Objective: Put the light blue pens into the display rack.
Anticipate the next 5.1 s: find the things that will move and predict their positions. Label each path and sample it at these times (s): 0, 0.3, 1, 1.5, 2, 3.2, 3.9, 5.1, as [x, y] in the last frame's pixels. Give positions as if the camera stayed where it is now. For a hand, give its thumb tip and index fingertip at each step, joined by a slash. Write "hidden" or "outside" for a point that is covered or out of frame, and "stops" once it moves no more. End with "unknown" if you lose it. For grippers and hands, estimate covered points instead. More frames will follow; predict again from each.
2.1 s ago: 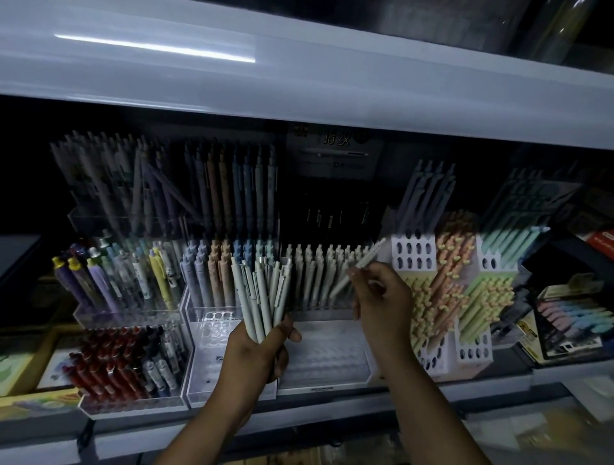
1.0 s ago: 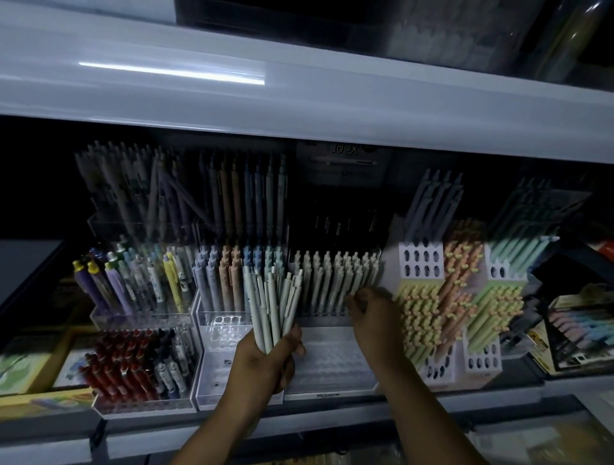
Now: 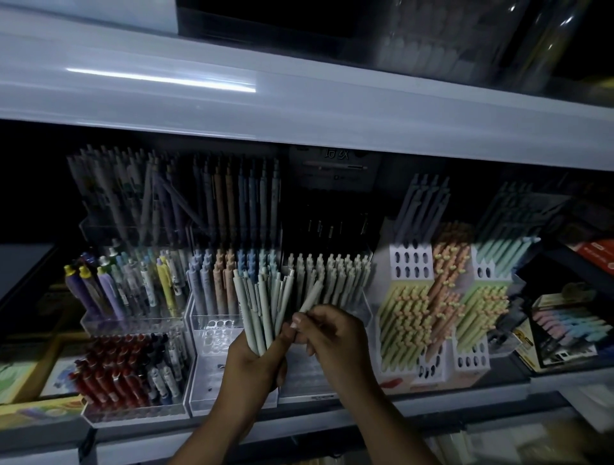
pale blue-white pen: [307, 305] [354, 286] [359, 286] [355, 289] hidden hidden hidden hidden
pale blue-white pen: hidden hidden hidden hidden [292, 304] [371, 284] [363, 293] hidden
left hand: [289, 326]/[295, 342] [281, 326]/[294, 351] [273, 325]/[289, 345] [278, 327]/[293, 349] [288, 330]/[293, 350] [283, 338]/[293, 346] [285, 338]/[294, 343] [276, 329]/[293, 350]
right hand: [298, 315]/[299, 329] [355, 290]/[352, 299] [360, 289]/[361, 302] [357, 297]/[357, 307] [289, 317]/[290, 325] [374, 290]/[369, 298] [369, 295]/[361, 308] [288, 311]/[285, 319]

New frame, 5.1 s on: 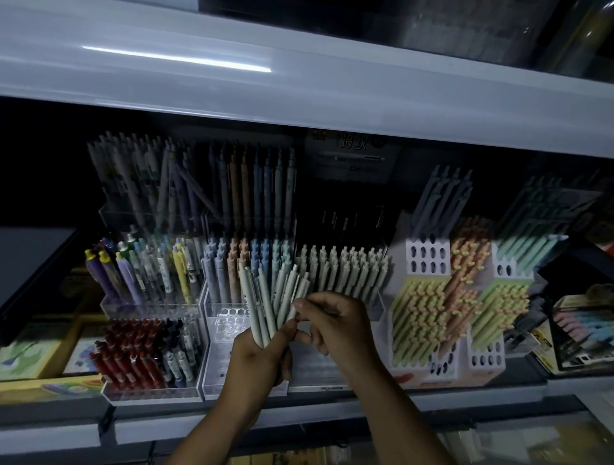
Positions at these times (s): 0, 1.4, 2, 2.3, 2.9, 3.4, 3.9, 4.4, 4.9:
bundle of pale blue-white pens: [268, 306] [232, 317] [255, 322] [256, 318] [253, 313] [247, 316] [257, 316] [275, 316] [257, 311]
pale blue-white pen: [298, 300] [316, 283] hidden hidden hidden hidden hidden hidden hidden
pale blue-white pen: hidden hidden [279, 327] [310, 298] [322, 284] [316, 288] [316, 291] hidden hidden
pale blue-white pen: hidden hidden hidden hidden hidden hidden hidden [299, 308] [342, 280]
left hand: [288, 319]/[305, 341] [258, 327]/[274, 341] [278, 329]/[295, 362] [281, 331]/[295, 334] [270, 323]/[289, 323] [267, 319]/[291, 334] [276, 324]/[296, 344] [292, 332]/[304, 356] [272, 324]/[287, 333]
right hand: [301, 302]/[298, 310] [301, 287]/[311, 297] [280, 313]/[280, 317] [322, 287]/[320, 295] [325, 278]/[327, 293] [314, 290]/[320, 300] [310, 296]/[319, 299] [290, 311]/[298, 322] [348, 274]/[351, 294]

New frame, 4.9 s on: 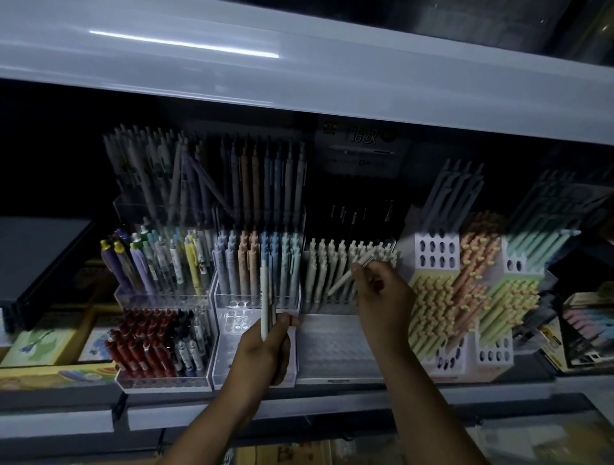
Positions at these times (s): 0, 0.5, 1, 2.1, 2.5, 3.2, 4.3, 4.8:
bundle of pale blue-white pens: [267, 303] [271, 303] [271, 303] [278, 304] [275, 301] [283, 292] [301, 297] hidden
pale blue-white pen: [350, 273] [337, 277] [335, 282] hidden hidden hidden hidden hidden
pale blue-white pen: hidden hidden hidden [317, 292] [362, 277] [347, 279] hidden hidden
pale blue-white pen: hidden hidden hidden hidden hidden hidden [314, 304] [370, 271]
left hand: [281, 316]/[296, 325] [286, 318]/[296, 336] [287, 311]/[305, 340] [298, 317]/[304, 344] [291, 313]/[301, 331] [284, 307]/[283, 337] [299, 313]/[312, 333] [294, 317]/[302, 322]
right hand: [356, 267]/[360, 287] [333, 281]/[343, 298] [332, 291]/[338, 304] [316, 292]/[314, 307] [368, 272]/[366, 273] [346, 284]/[351, 300] [318, 289]/[319, 300] [376, 267]/[370, 279]

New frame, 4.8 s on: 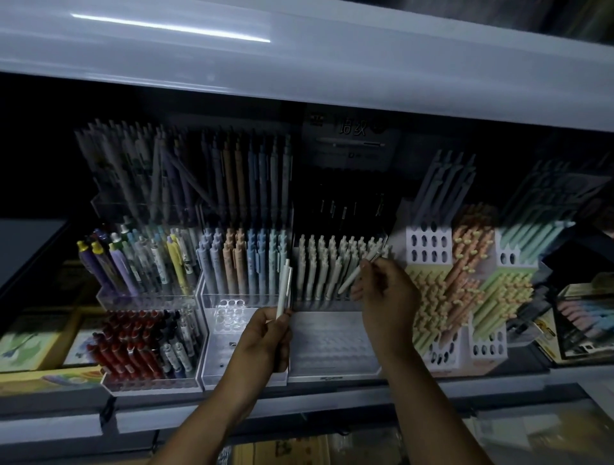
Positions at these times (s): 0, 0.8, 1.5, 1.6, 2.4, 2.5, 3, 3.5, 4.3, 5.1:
pale blue-white pen: [361, 268] [346, 278] [344, 276] [344, 276] hidden hidden hidden hidden hidden hidden
pale blue-white pen: [283, 295] [301, 299] [299, 298] [300, 299] [319, 305] [335, 292] [360, 275] [357, 278] [352, 268] hidden
left hand: [283, 316]/[291, 321] [294, 329]/[302, 315] [296, 331]/[300, 318] [297, 330]/[301, 318] [315, 331]/[320, 319] [310, 330]/[315, 319] [296, 333]/[301, 332] [299, 327]/[301, 320] [294, 326]/[298, 319] unknown
right hand: [366, 263]/[361, 276] [347, 275]/[351, 288] [343, 278]/[351, 295] [343, 277]/[352, 295] [321, 295]/[323, 305] [339, 287]/[337, 297] [362, 273]/[361, 282] [354, 282]/[362, 285] [345, 261]/[352, 260] unknown

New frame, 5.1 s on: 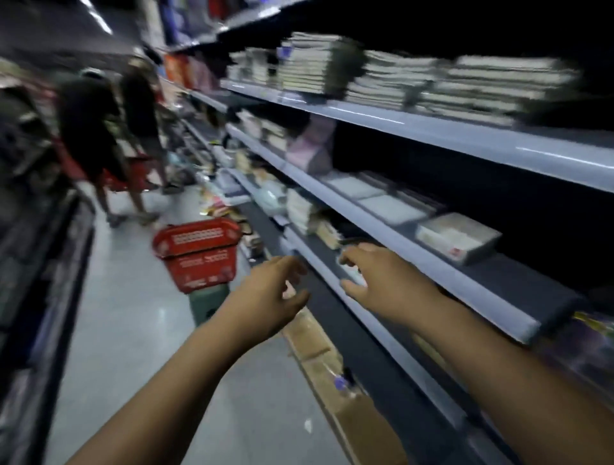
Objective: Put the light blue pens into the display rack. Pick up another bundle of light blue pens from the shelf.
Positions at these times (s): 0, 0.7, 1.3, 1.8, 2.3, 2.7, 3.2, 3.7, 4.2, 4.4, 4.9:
left hand: [308, 293]/[306, 275] [76, 146]/[74, 141] [45, 113]/[44, 110] [79, 101]/[78, 97] [138, 96]/[139, 94] [171, 92]/[172, 90] [201, 91]/[202, 89] [219, 92]/[219, 91] [225, 94]/[226, 97] stops
right hand: [338, 277]/[341, 259] [93, 141]/[96, 133] [61, 115]/[65, 111] [93, 99]/[97, 96] [149, 96]/[153, 93] [179, 92]/[182, 89] [211, 90]/[213, 89] [226, 91]/[227, 92] stops

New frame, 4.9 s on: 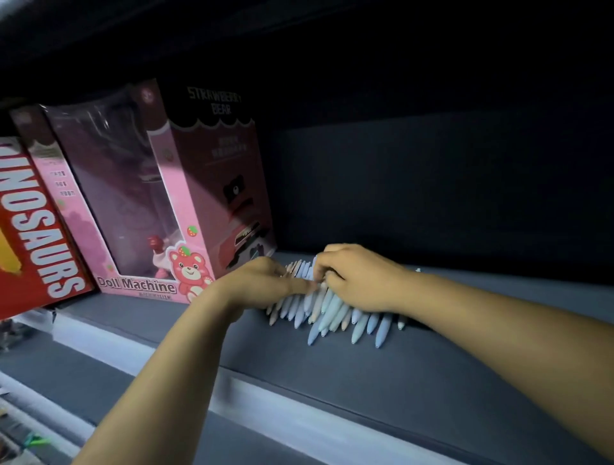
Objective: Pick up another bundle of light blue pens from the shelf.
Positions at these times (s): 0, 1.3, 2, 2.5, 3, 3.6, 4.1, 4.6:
bundle of light blue and pink pens: [295, 293] [284, 297] [260, 253] [255, 250] [264, 265] [266, 268] [269, 261] [285, 248]
left hand: [321, 285]/[299, 290] [300, 299]/[286, 312] [265, 275]/[278, 264] [279, 273]/[278, 238] [301, 295]/[288, 297] [297, 297]/[286, 302] [293, 294]/[289, 294] [308, 295]/[310, 299]
right hand: [333, 272]/[319, 284] [333, 276]/[315, 293] [228, 248]/[249, 231] [231, 253]/[240, 225] [224, 249]/[234, 224] [226, 249]/[240, 240] [238, 240]/[248, 241] [248, 215]/[268, 221]

